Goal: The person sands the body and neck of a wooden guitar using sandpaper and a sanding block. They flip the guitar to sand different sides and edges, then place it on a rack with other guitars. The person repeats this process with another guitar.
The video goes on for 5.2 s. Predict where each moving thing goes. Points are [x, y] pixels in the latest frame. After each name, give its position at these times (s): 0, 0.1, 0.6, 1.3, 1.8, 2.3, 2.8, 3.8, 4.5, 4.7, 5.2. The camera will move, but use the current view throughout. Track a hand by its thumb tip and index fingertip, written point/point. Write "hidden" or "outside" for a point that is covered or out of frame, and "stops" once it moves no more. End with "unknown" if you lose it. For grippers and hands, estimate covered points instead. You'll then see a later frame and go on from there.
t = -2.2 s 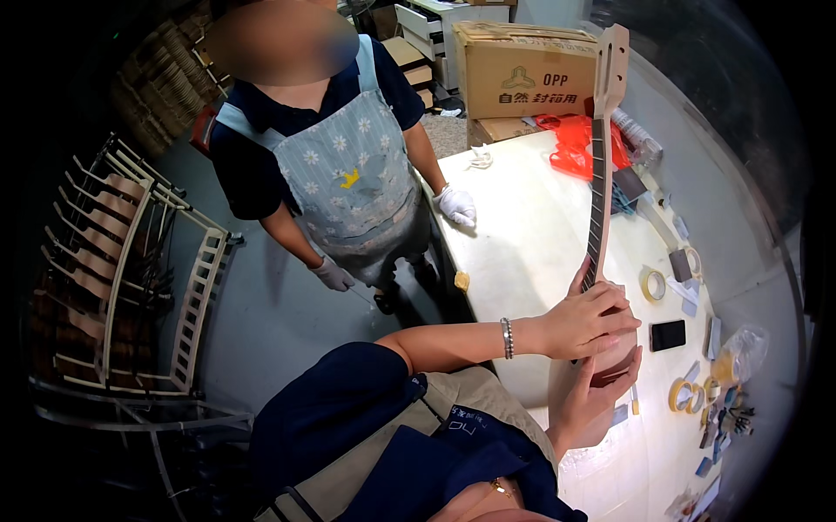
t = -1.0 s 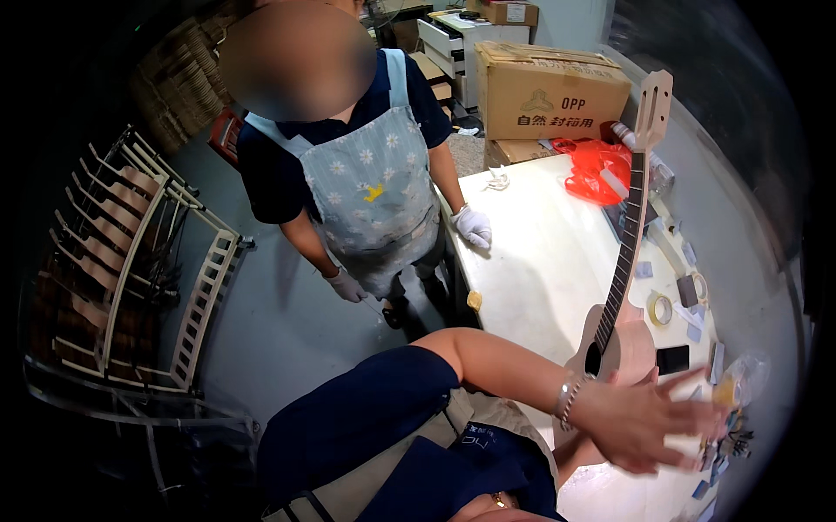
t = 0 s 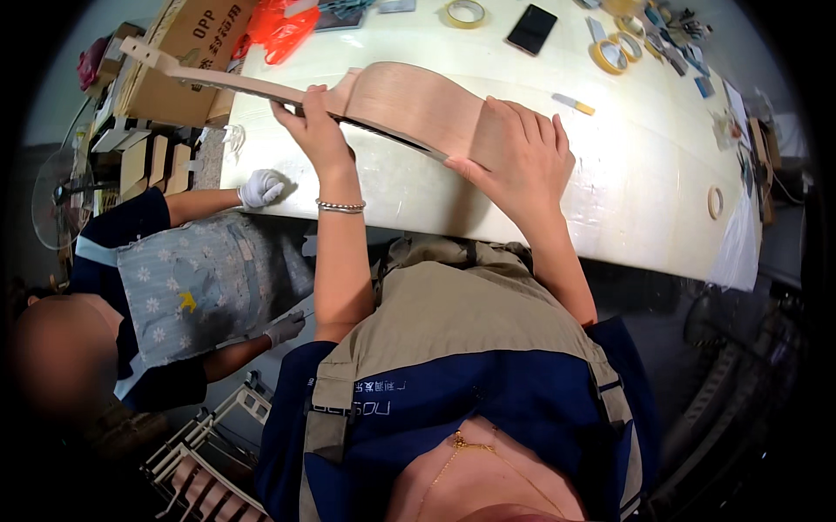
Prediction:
unfinished wooden guitar: [411, 110] [420, 123] [435, 142] [438, 133] [422, 126] [410, 170] [416, 185] [431, 184] [437, 121] [437, 121] [425, 112]
small gray sanding block: [396, 5] [396, 5] [396, 5] [396, 5] [396, 5] [396, 5] [396, 5] [406, 10] [356, 63] [357, 70] [396, 53]
left hand: [314, 89]/[280, 93] [314, 101]/[282, 103] [303, 115]/[291, 118] [301, 114]/[290, 116] [297, 124]/[310, 117] [309, 134]/[324, 128] [311, 138]/[332, 128] [321, 143]/[334, 143] [343, 109]/[322, 94] [359, 107]/[345, 90] [424, 156]/[407, 130]
right hand: [458, 160]/[495, 103] [465, 177]/[505, 122] [511, 213]/[551, 151] [524, 198]/[550, 140] [569, 144]/[569, 139] [556, 106]/[555, 104] [611, 41]/[615, 42] [410, 35]/[411, 21] [422, 64]/[416, 62] [391, 73]/[373, 75] [422, 64]/[413, 60]

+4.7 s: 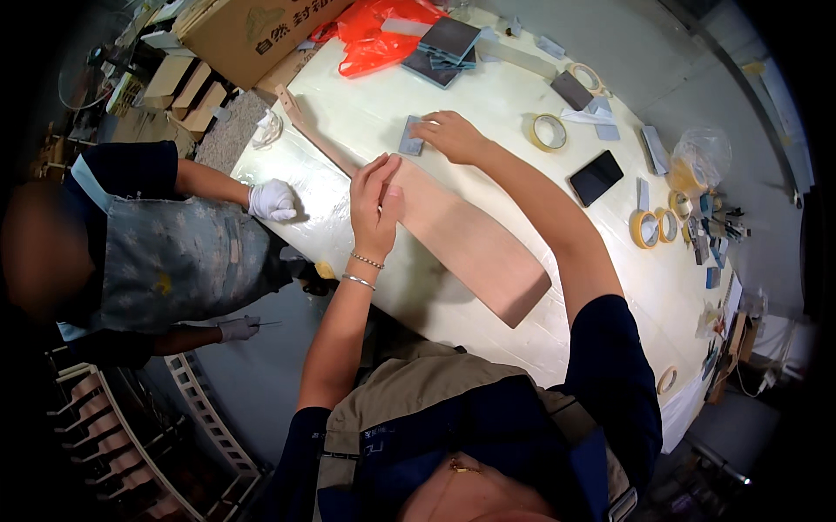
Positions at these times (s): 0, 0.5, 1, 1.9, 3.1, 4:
unfinished wooden guitar: [460, 239] [457, 235] [476, 248] [473, 237] [458, 231] [437, 211]
small gray sanding block: [413, 136] [459, 145] [586, 354] [493, 346] [448, 330] hidden
left hand: [398, 187]/[393, 158] [435, 275]/[432, 242] [483, 202]/[500, 186] [477, 195]/[484, 199] [477, 194]/[486, 194] [550, 289]/[568, 269]
right hand: [438, 142]/[420, 135] [470, 151]/[465, 142] [557, 298]/[570, 272] [496, 314]/[498, 297] [470, 294]/[465, 271] [474, 289]/[483, 260]

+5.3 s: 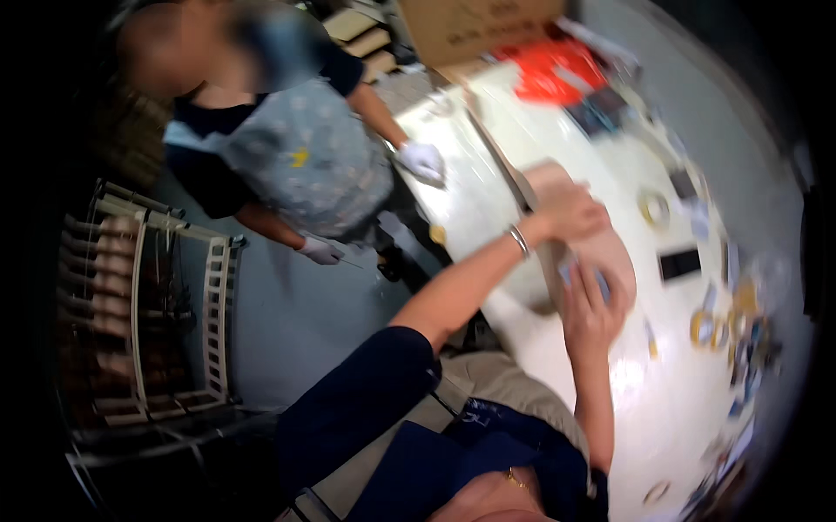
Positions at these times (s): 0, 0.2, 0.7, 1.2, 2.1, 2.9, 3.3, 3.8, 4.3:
unfinished wooden guitar: [575, 235] [578, 241] [575, 244] [584, 245] [607, 281] [599, 281] [599, 261] [573, 210] [598, 208]
small gray sanding block: [584, 278] [590, 294] [598, 290] [599, 293] [594, 324] [598, 331] [604, 311] [632, 333] [656, 302]
left hand: [599, 223]/[593, 222] [598, 213]/[595, 217] [600, 214]/[596, 218] [603, 213]/[599, 220] [619, 226]/[613, 232] [616, 227]/[609, 240] [618, 209]/[609, 218] [518, 117]/[500, 122] [538, 112]/[541, 119]
right hand: [572, 300]/[580, 279] [573, 309]/[585, 288] [584, 300]/[592, 279] [584, 301]/[590, 280] [572, 310]/[611, 314] [576, 328]/[608, 325] [591, 309]/[620, 314] [630, 331]/[640, 332] [655, 301]/[660, 298]

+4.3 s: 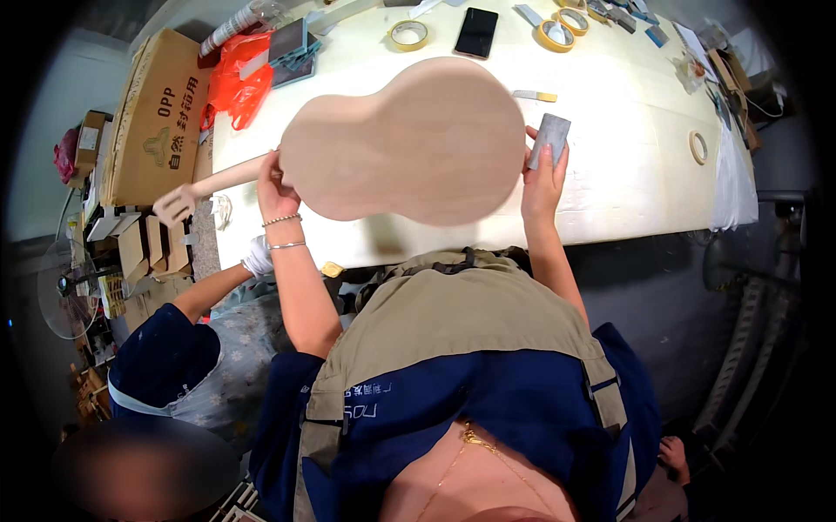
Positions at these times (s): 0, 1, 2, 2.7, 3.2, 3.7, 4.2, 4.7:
unfinished wooden guitar: [402, 144] [449, 227] [493, 263] [461, 279] [459, 276] [457, 279] [424, 276] [473, 274]
small gray sanding block: [550, 140] [602, 203] [628, 235] [587, 272] [588, 285] [591, 274] [581, 255] [560, 227]
left hand: [268, 153]/[280, 147] [274, 177]/[281, 167] [305, 212]/[285, 178] [286, 241]/[277, 202] [284, 229]/[277, 186] [276, 237]/[271, 194] [233, 242]/[249, 210] [255, 230]/[249, 214]
right hand: [548, 145]/[550, 128] [588, 215]/[600, 185] [621, 247]/[627, 220] [598, 293]/[581, 261] [592, 307]/[586, 277] [602, 293]/[594, 266] [598, 278]/[577, 255] [576, 243]/[556, 224]

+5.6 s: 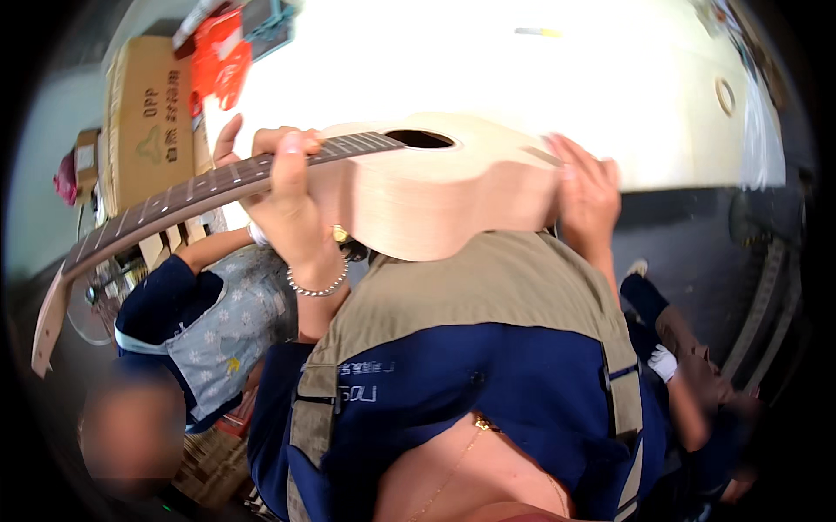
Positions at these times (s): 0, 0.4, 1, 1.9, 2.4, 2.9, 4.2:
unfinished wooden guitar: [438, 183] [419, 141] [378, 53] [389, 33] [394, 52] [342, 84] [345, 92]
small gray sanding block: [543, 98] [550, 91] [545, 75] [515, 25] [511, 28] hidden outside
left hand: [296, 137]/[241, 117] [246, 108]/[248, 73] [308, 9]/outside outside outside [210, 108]/[234, 90] [203, 154]/[225, 128]
right hand: [568, 167]/[554, 147] [569, 109]/[562, 91] [562, 90]/[553, 84] [533, 61]/[528, 33] [522, 54]/[519, 27] outside [309, 142]/[289, 95]

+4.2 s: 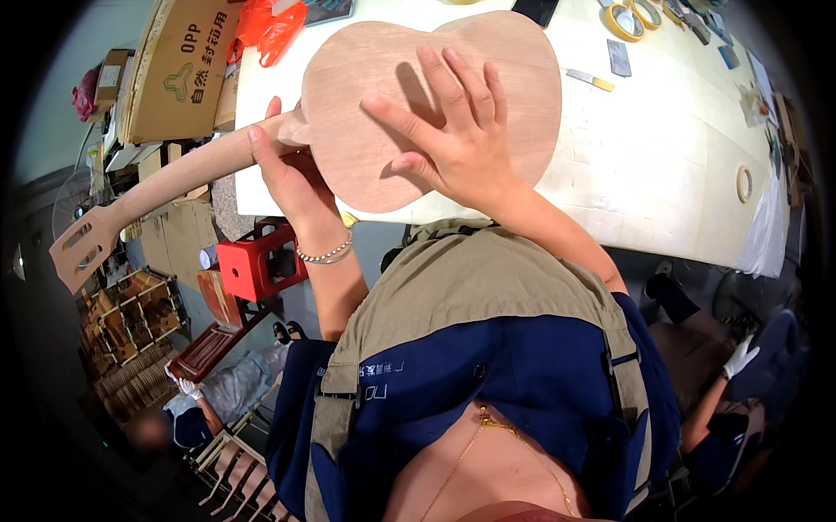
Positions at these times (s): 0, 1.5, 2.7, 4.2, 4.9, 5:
unfinished wooden guitar: [431, 111] [405, 107] [464, 135] [477, 170] [510, 145] [507, 144]
left hand: [250, 132]/[278, 103] [237, 165]/[258, 128] [252, 162]/[287, 121] [357, 164]/[294, 112] [413, 142]/[353, 80] [398, 128]/[343, 77]

